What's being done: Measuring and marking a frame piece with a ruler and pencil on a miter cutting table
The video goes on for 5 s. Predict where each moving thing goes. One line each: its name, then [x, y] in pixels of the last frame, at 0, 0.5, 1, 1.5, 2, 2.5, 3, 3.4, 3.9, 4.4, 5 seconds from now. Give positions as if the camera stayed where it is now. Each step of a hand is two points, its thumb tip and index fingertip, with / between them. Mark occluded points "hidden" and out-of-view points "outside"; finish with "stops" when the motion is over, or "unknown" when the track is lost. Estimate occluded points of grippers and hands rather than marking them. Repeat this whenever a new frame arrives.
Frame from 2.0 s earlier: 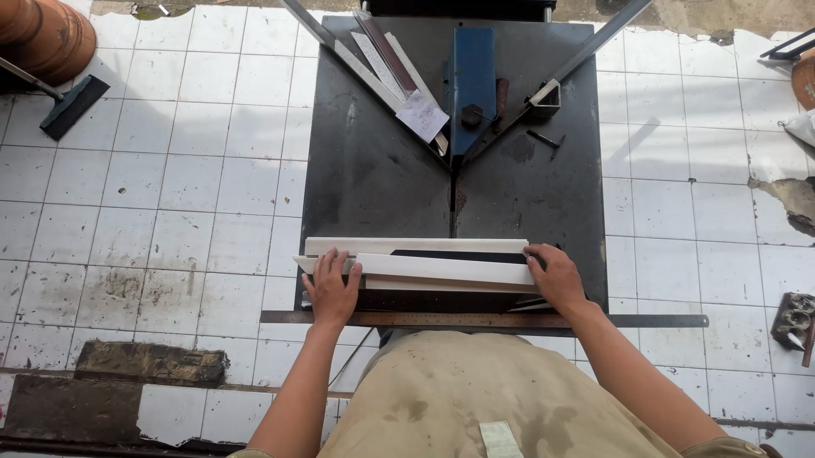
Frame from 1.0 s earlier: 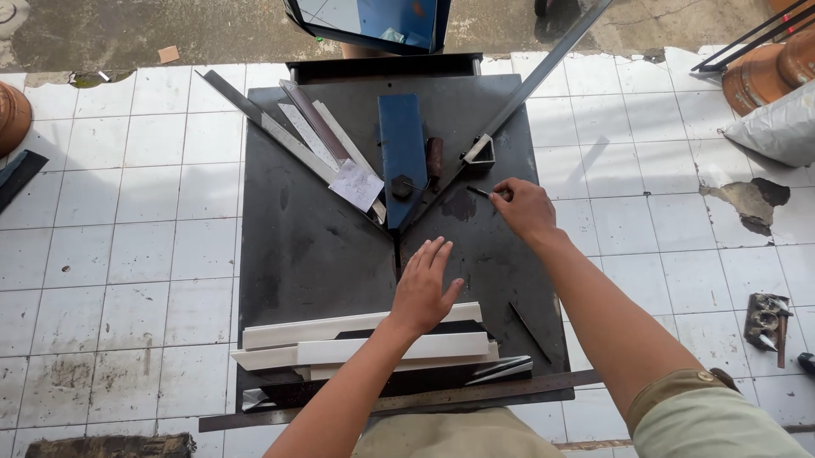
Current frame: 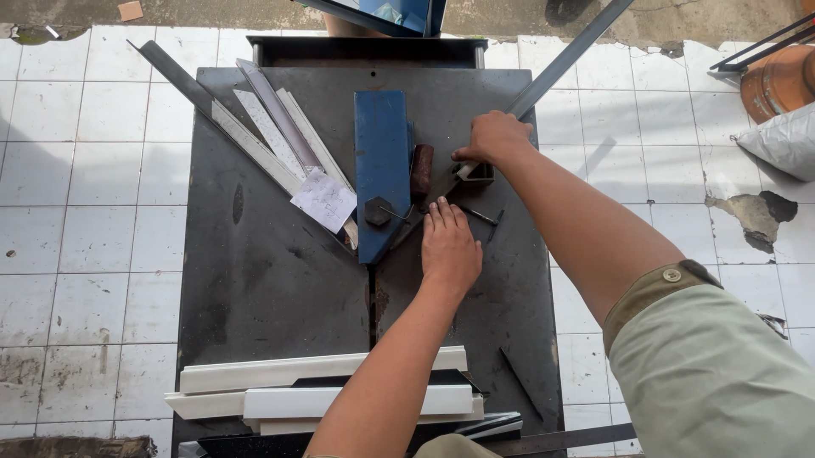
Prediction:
long white frame piece: [322, 368] [322, 368] [322, 368] [322, 368] [322, 368] [322, 368] [322, 368] [322, 368] [322, 368] [323, 363] [332, 354]
short white frame piece: [329, 402] [329, 402] [329, 402] [329, 402] [329, 402] [329, 402] [329, 402] [329, 402] [329, 402] [344, 428] [344, 417]
black hex key: [481, 216] [481, 216] [481, 216] [481, 216] [481, 216] [481, 216] [486, 208] [440, 149] [433, 183] stops
metal stop block: [474, 173] [474, 168] [486, 163] [486, 160] [486, 157] [499, 146] [512, 135] stops
left hand: [477, 246]/[452, 209] [481, 242]/[454, 208] [482, 241]/[456, 208] [483, 241]/[457, 209] [484, 242]/[458, 209] [481, 241]/[456, 207] [466, 258]/[453, 210] [482, 278]/[468, 290] [317, 402]/[307, 429] outside/[321, 423] [340, 450]/[331, 401]
right hand: [459, 156]/[476, 142] [466, 147]/[466, 145] [463, 157]/[467, 129] [462, 156]/[481, 142] [476, 131]/[480, 135] [486, 134]/[493, 110] [490, 221]/[500, 218] [449, 160]/[453, 155] [434, 340]/[441, 340] [395, 381]/[383, 370] [355, 379]/[358, 358]

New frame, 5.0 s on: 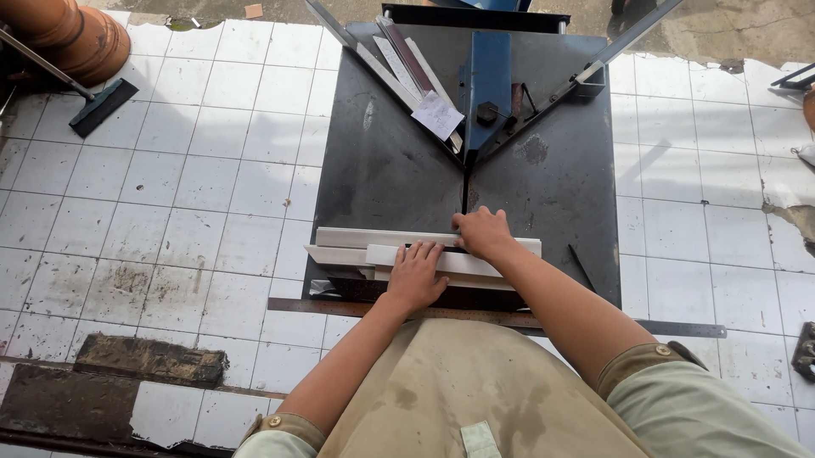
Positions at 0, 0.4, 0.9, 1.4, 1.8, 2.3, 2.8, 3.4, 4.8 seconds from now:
long white frame piece: [428, 239] [427, 206] [435, 110] [397, 184] [398, 146] [393, 144] [411, 123] [412, 123] [412, 106]
left hand: [446, 280]/[441, 245] [449, 233]/[431, 224] [440, 132]/[418, 158] [385, 197]/[384, 171] [427, 198]/[417, 169] [442, 194]/[422, 163] [436, 180]/[436, 142] [438, 184]/[435, 145] [432, 167]/[437, 127]
right hand: [456, 240]/[458, 228] [457, 206]/[458, 200] [487, 135]/[479, 129] [510, 179]/[506, 187] [469, 201]/[470, 207] [520, 196]/[540, 176] [512, 203]/[538, 180] [511, 204]/[536, 180] [510, 187]/[535, 161]

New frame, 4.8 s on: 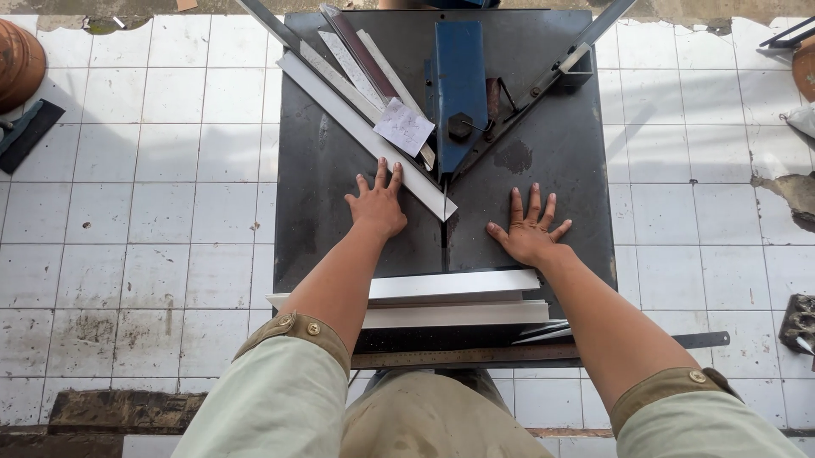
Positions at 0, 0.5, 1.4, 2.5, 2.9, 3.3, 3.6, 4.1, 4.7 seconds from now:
long white frame piece: [367, 136] [364, 163] stops
short white frame piece: [446, 284] [431, 279] [446, 325] [444, 337] stops
small white triangular offcut: [451, 207] [451, 207] [451, 207] [533, 207] stops
left hand: [397, 215]/[398, 166] [395, 242]/[395, 193] stops
right hand: [488, 225]/[514, 191] [461, 298]/[463, 275] [463, 344]/[466, 313] [494, 251]/[504, 222] [468, 260]/[486, 223] [469, 261]/[486, 223] [468, 262]/[488, 224] [483, 232]/[496, 219] [471, 221]/[508, 196]

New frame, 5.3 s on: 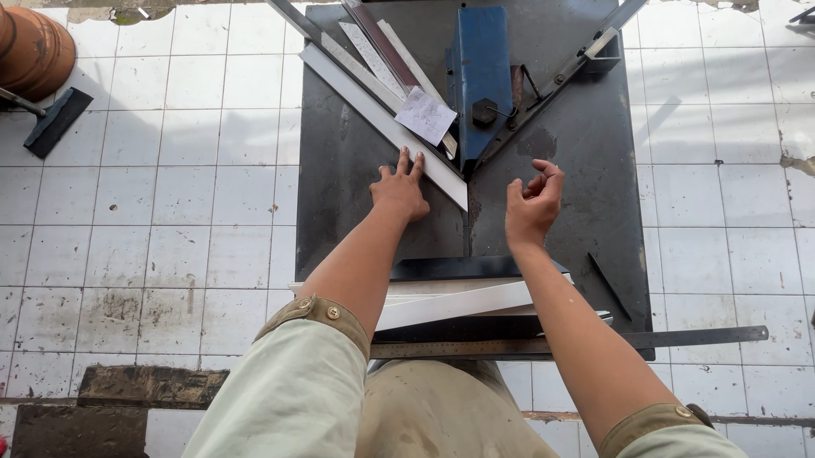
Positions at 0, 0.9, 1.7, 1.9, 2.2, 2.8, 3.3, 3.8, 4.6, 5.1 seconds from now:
long white frame piece: [385, 125] [386, 125] [387, 122] [387, 120] [386, 120] [384, 117] [382, 86] [384, 113] [384, 87] [384, 92]
short white frame piece: [466, 303] [466, 303] [466, 303] [466, 303] [466, 303] [466, 303] [466, 303] [466, 303] [466, 303] [452, 225]
left hand: [416, 204]/[419, 156] [420, 205]/[421, 156] [425, 208]/[433, 160] [424, 207]/[433, 163] [424, 206]/[433, 164] [423, 204]/[432, 161] [417, 172]/[427, 129] [423, 204]/[431, 159] [422, 175]/[430, 131] [424, 178]/[430, 134]
right hand: [518, 185]/[535, 167] [495, 222]/[499, 192] [498, 220]/[500, 190] [498, 219]/[500, 189] [497, 219]/[500, 190] [495, 215]/[498, 187] [498, 184]/[499, 151] [502, 217]/[503, 182] [503, 187]/[502, 154] [502, 192]/[501, 158]

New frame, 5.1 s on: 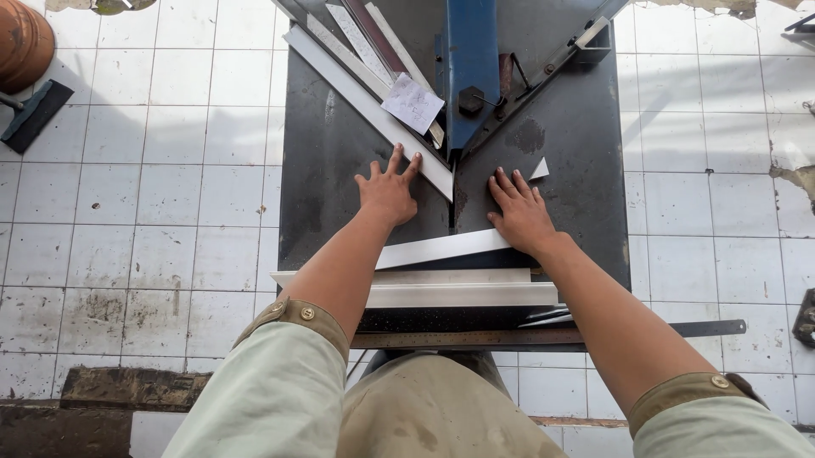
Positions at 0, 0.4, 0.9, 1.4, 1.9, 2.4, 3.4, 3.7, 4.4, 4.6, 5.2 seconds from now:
long white frame piece: [369, 112] [366, 142] [361, 145] [361, 145] [361, 150] [349, 173] [414, 292] [414, 352] [460, 408] [454, 407] [449, 384]
short white frame piece: [439, 248] [435, 268] [437, 268] [440, 307] [447, 309] stops
long steel ruler: [497, 337] [497, 337] [497, 337] [497, 337] [497, 337] [497, 337] [497, 337] [497, 337] [467, 350] [463, 361] [534, 357]
left hand: [409, 202]/[417, 156] [407, 233]/[415, 189] [409, 234]/[407, 188] [407, 321]/[406, 297] [407, 246]/[421, 203] [388, 233]/[411, 217] [397, 218]/[392, 217] [304, 351]/[316, 316] [341, 374]/[335, 377] [323, 398]/[329, 392] [336, 349]/[343, 340]
right hand: [491, 216]/[491, 180] [474, 269]/[476, 248] [472, 284]/[470, 261] [464, 307]/[470, 297] [460, 256]/[459, 257] [461, 264]/[458, 267] [439, 342]/[421, 264] [473, 390]/[478, 372] [491, 430]/[482, 393] [487, 431]/[478, 390] [462, 423]/[455, 359]

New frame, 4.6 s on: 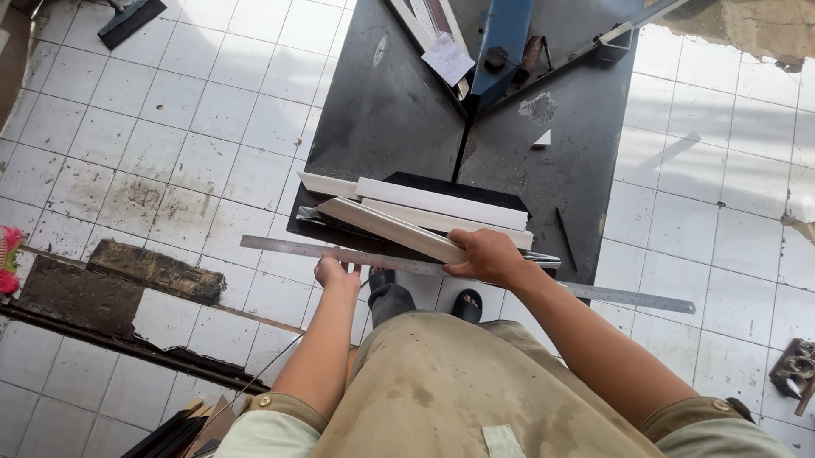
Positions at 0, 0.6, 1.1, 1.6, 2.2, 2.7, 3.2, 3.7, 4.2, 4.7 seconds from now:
long white frame piece: [427, 242] [427, 202] [460, 161] [424, 114] [418, 144] [441, 183] [433, 188] [470, 143] [455, 137] [450, 124]
long steel ruler: [443, 270] [501, 253] [480, 166] [449, 123] [513, 179] [528, 215] [524, 217] [574, 197] [552, 188] [548, 179]
black pencil: [565, 239] [565, 239] [565, 239] [565, 239] [565, 239] [565, 239] [567, 208] [554, 146] [559, 164] [557, 159]
left hand: [322, 253]/[327, 254] [347, 186]/[353, 185] [383, 111]/[356, 152] [353, 48]/[369, 65] [350, 100]/[364, 116] [377, 132]/[394, 147] [371, 137]/[384, 145] [406, 115]/[383, 119] [358, 94]/[363, 103] [352, 82]/[372, 85]
right hand: [447, 269]/[448, 243] [429, 212]/[436, 195] [483, 184]/[466, 141] [454, 135]/[429, 83] [487, 180]/[494, 153] [584, 204]/[578, 220] [567, 224]/[574, 227] [512, 155]/[524, 179] [521, 167]/[520, 177] [527, 159]/[520, 162]

